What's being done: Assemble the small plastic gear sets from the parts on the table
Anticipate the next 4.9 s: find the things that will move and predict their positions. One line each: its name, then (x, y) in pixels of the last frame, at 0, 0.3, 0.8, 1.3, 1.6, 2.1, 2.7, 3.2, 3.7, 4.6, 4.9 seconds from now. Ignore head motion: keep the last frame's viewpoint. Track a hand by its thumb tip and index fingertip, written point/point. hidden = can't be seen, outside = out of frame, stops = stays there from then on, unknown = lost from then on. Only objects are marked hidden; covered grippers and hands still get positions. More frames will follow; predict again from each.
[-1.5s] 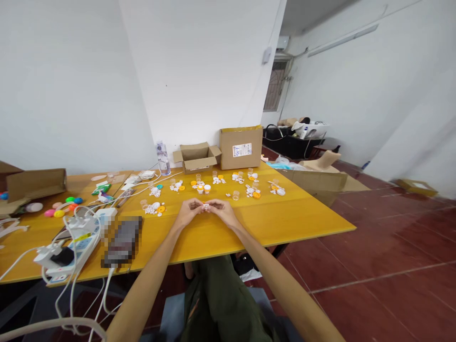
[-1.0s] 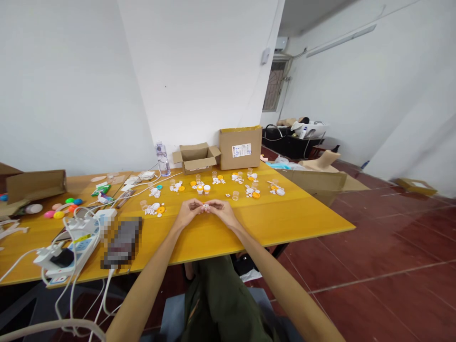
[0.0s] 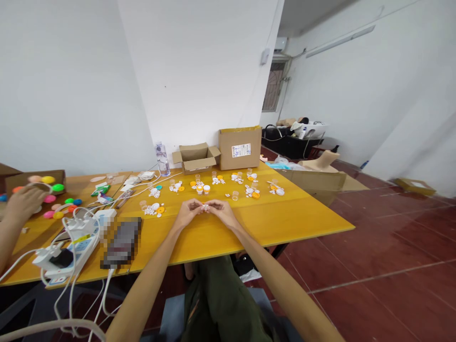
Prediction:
right hand: (204, 208)/(202, 206) (204, 208)/(203, 206) (204, 207)/(203, 206) (204, 207)/(203, 206) (204, 208)/(203, 206) (205, 206)/(204, 204) (218, 200)/(211, 196) (219, 202)/(216, 195) unknown

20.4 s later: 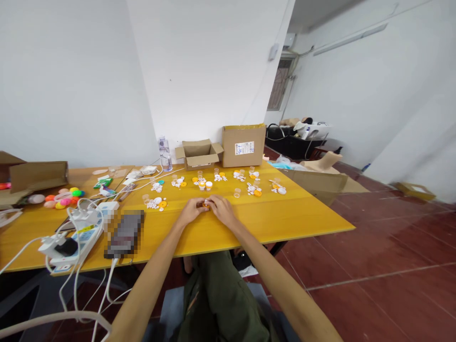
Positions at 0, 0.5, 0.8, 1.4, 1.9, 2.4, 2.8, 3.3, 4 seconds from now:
right hand: (206, 202)/(203, 205) (205, 203)/(204, 205) (205, 203)/(203, 205) (206, 203)/(203, 205) (208, 201)/(204, 203) (206, 203)/(203, 205) (206, 203)/(203, 205) (207, 203)/(204, 206) (217, 194)/(212, 192)

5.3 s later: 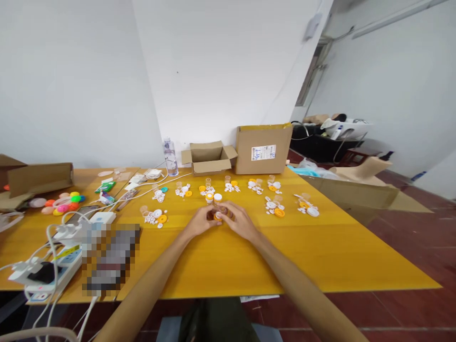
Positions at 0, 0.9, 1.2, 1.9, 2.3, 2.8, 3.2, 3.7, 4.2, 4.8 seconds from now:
clear plastic cup housing: (222, 211) (220, 213) (221, 212) (222, 209) (222, 213) (220, 217) (220, 218) stops
right hand: (217, 214)/(213, 209) (218, 214)/(216, 211) (219, 214)/(217, 211) (219, 214)/(217, 209) (219, 216)/(217, 213) (217, 220)/(215, 217) stops

